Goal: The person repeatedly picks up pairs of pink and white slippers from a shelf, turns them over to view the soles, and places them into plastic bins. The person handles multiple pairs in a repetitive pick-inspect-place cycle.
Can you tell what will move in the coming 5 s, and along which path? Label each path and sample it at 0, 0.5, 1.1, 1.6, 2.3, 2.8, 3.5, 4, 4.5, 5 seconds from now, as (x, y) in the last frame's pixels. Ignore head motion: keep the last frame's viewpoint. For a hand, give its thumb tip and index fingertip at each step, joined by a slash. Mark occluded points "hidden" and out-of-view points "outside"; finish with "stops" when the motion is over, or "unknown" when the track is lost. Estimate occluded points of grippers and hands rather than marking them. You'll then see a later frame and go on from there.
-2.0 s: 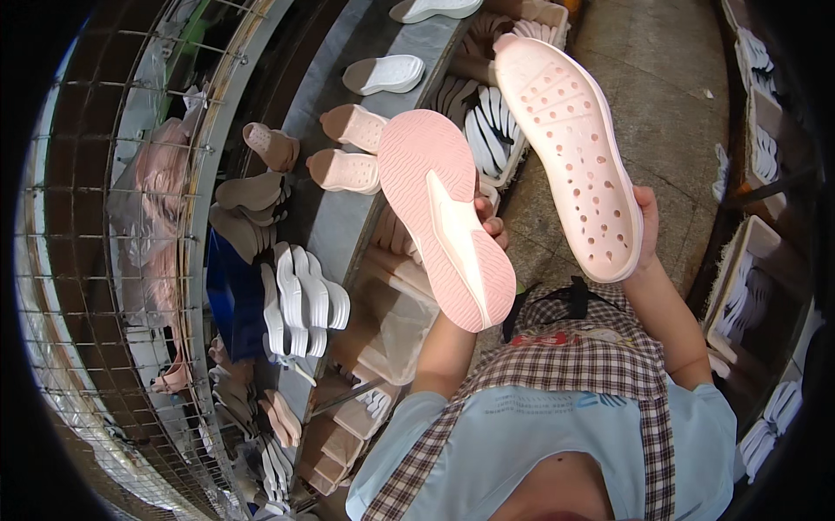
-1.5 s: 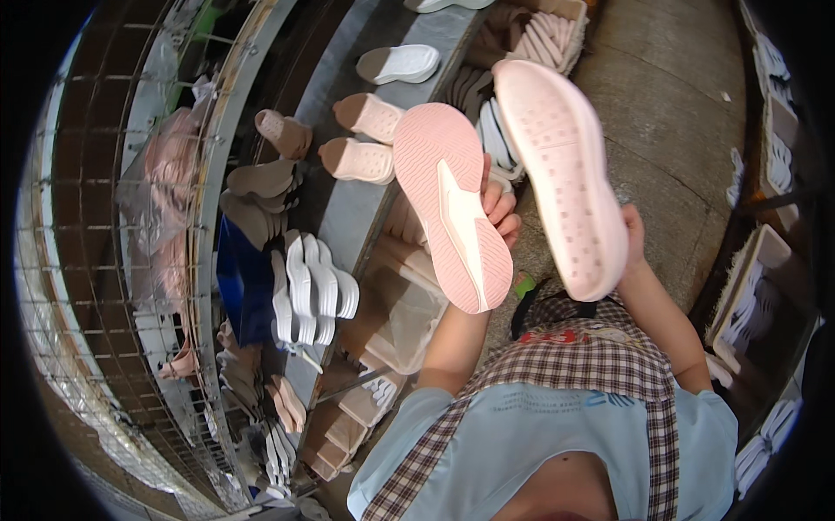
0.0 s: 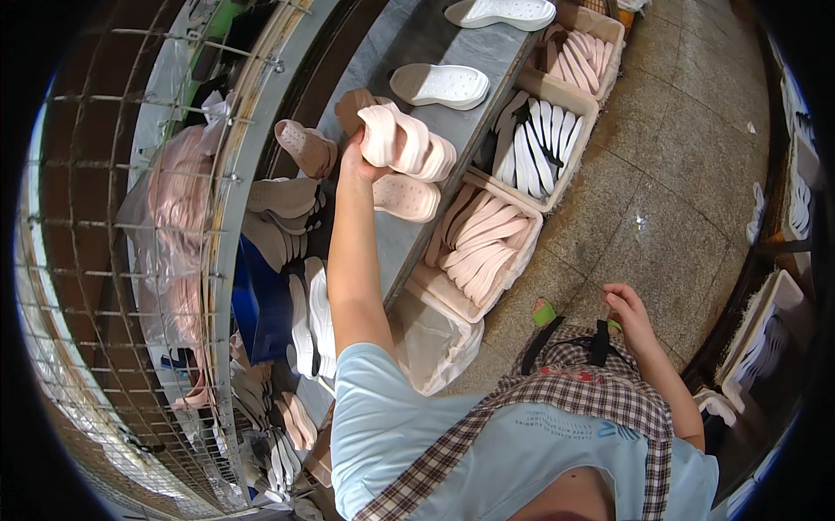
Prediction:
stack of pink shoe soles: (307, 147) (307, 147) (311, 149) (300, 162) (503, 295) (567, 294) (576, 300) (566, 266) (566, 258) (576, 279)
left hand: (363, 123)/(384, 116) (351, 138)/(363, 150) (313, 161)/(321, 160) (317, 173)/(318, 165) (523, 395)/(503, 337) (538, 264)/(550, 260) (566, 283)/(579, 273) (556, 278)/(552, 251) (556, 284)/(549, 249) (549, 286)/(565, 251)
right hand: (610, 293)/(605, 289) (599, 281)/(595, 280) (593, 301)/(592, 301) (583, 304)/(584, 299) (551, 294)/(514, 285) (611, 266)/(578, 274) (609, 268)/(586, 286) (609, 282)/(595, 253) (613, 304)/(605, 257) (621, 285)/(615, 248)

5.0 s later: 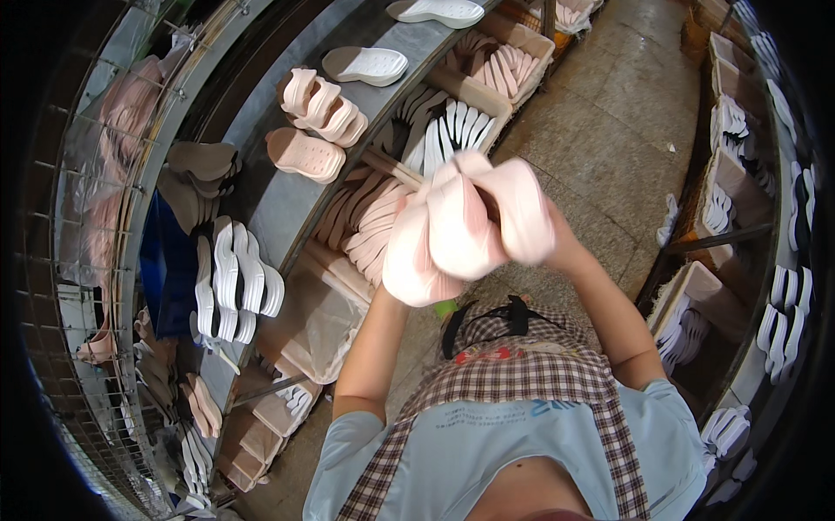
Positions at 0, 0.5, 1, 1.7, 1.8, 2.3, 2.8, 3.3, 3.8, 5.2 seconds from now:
stack of pink shoe soles: (467, 228) (457, 227) (466, 215) (448, 220) (446, 221) (422, 247) (271, 169) (290, 143) (264, 172) (264, 172)
left hand: (438, 224)/(455, 199) (433, 216)/(460, 206) (396, 221)/(432, 195) (383, 210)/(433, 188) (383, 211)/(432, 189) (404, 232)/(431, 219) (239, 164)/(257, 147) (261, 142)/(278, 146) (386, 394)/(378, 382) (333, 404)/(330, 388)
right hand: (511, 229)/(503, 195) (510, 250)/(504, 219) (581, 218)/(531, 195) (566, 235)/(517, 214) (565, 236)/(516, 213) (483, 250)/(453, 229) (452, 236)/(438, 237) (512, 259)/(504, 265) (561, 292)/(559, 279) (275, 131)/(279, 133)

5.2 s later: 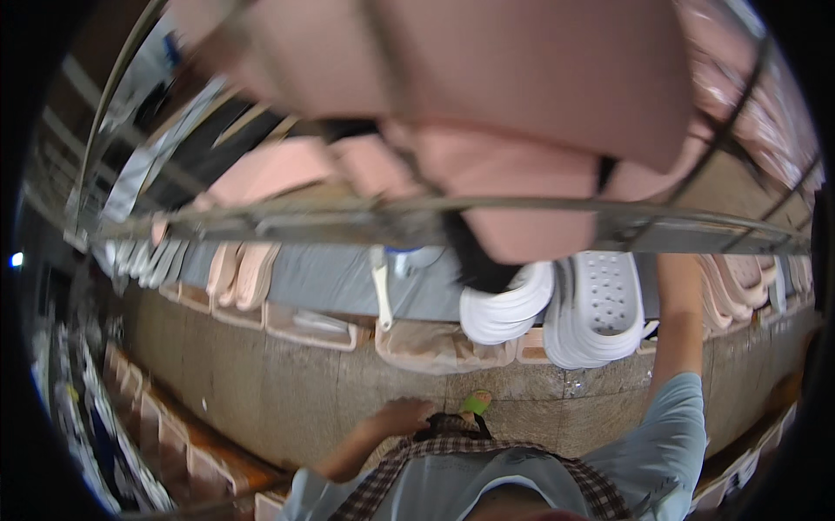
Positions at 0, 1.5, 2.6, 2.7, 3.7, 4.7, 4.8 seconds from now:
stack of white soles with black treads: hidden (613, 283) outside outside outside outside outside
left hand: (428, 427)/(433, 405) (588, 348)/(595, 328) outside outside (433, 519)/outside outside outside
right hand: (661, 179)/(653, 179) (593, 399)/(622, 372) outside outside outside outside outside

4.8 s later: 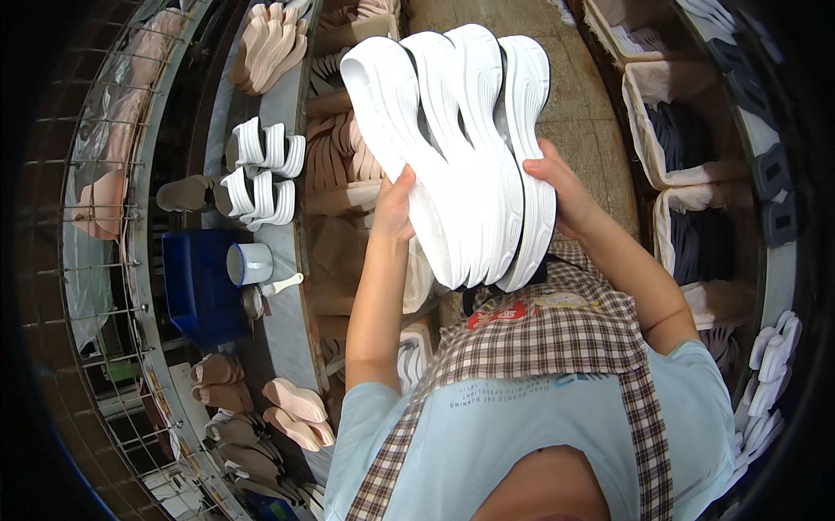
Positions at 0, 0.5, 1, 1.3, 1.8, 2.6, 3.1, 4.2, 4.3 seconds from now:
stack of white soles with black treads: (457, 163) (450, 150) (450, 148) (449, 143) (445, 148) (466, 208) (458, 195) (445, 205) (449, 206)
left hand: (413, 166)/(430, 145) (408, 181)/(415, 151) (412, 179)/(418, 147) (394, 171)/(413, 146) (394, 180)/(402, 160) (398, 164)/(421, 146) (400, 240)/(435, 220) (386, 194)/(408, 183) (385, 195)/(406, 184)
right hand: (527, 161)/(515, 145) (529, 186)/(514, 140) (534, 199)/(517, 136) (534, 196)/(516, 131) (525, 195)/(510, 130) (534, 192)/(512, 173) (571, 153)/(509, 148) (543, 182)/(493, 165) (536, 186)/(490, 165)

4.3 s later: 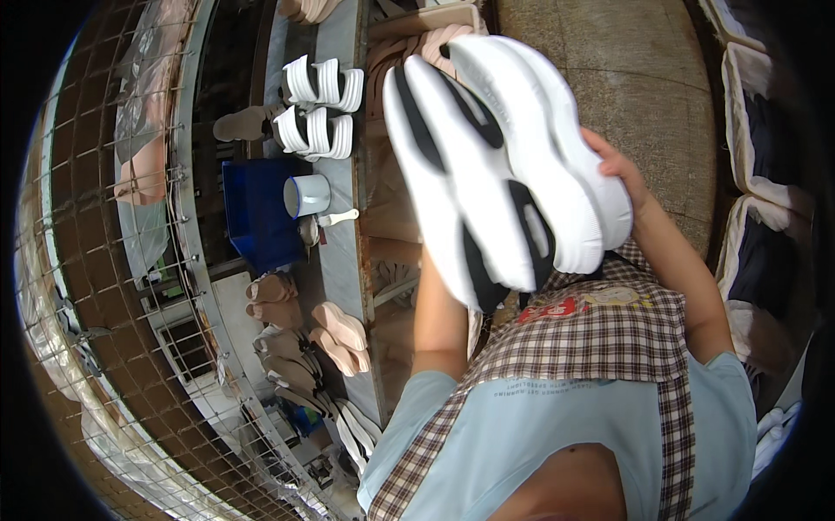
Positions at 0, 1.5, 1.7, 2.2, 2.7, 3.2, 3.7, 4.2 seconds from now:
stack of white soles with black treads: (502, 172) (525, 165) (533, 155) (526, 171) (588, 298) (491, 362) (420, 270) (429, 265)
left hand: (433, 152)/(458, 142) (319, 74)/(261, 81) (300, 71)/(255, 67) (580, 298)/(543, 247) (507, 320)/(520, 277) (457, 401)/(445, 385) (426, 295)/(408, 294) (437, 295)/(415, 291)
right hand: (603, 171)/(558, 129) (533, 149)/(525, 137) (553, 138)/(540, 128) (557, 146)/(540, 160) (594, 254)/(591, 273) (525, 286)/(528, 283) (620, 280)/(627, 278) (605, 281)/(611, 279)

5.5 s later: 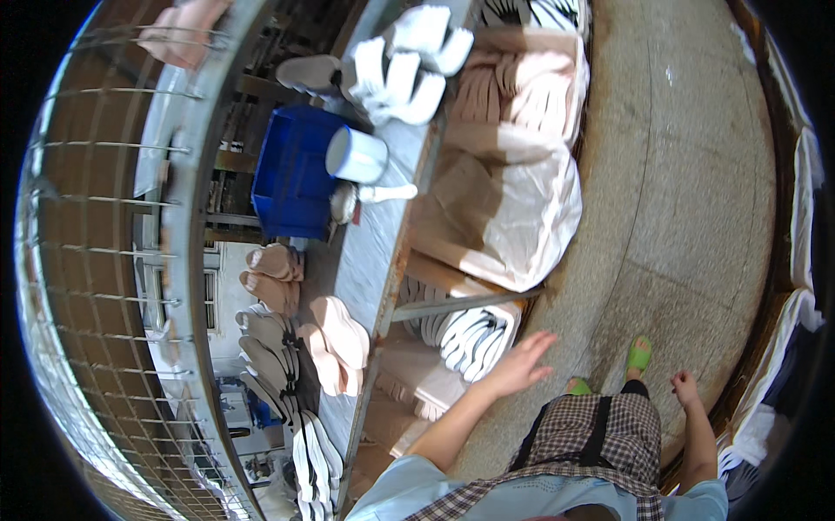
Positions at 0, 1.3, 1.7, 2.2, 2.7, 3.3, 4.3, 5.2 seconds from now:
stack of white soles with black treads: (311, 74) (327, 85) (323, 76) (363, 4) (597, 25) (625, 36) (670, 150) (668, 116)
left hand: (549, 370)/(553, 335) (334, 88)/(342, 93) (328, 75)/(337, 77) (355, 8)/(376, 7) (590, 82)/(596, 97) (604, 44)/(603, 35) (635, 108)/(662, 127) (634, 77)/(657, 101)
right hand: (673, 375)/(676, 378) (666, 235)/(667, 237) (688, 239)/(690, 240) (658, 125)/(658, 123) (669, 37)/(632, 31) (735, 66)/(699, 43) (721, 129)/(691, 150) (722, 106)/(691, 122)

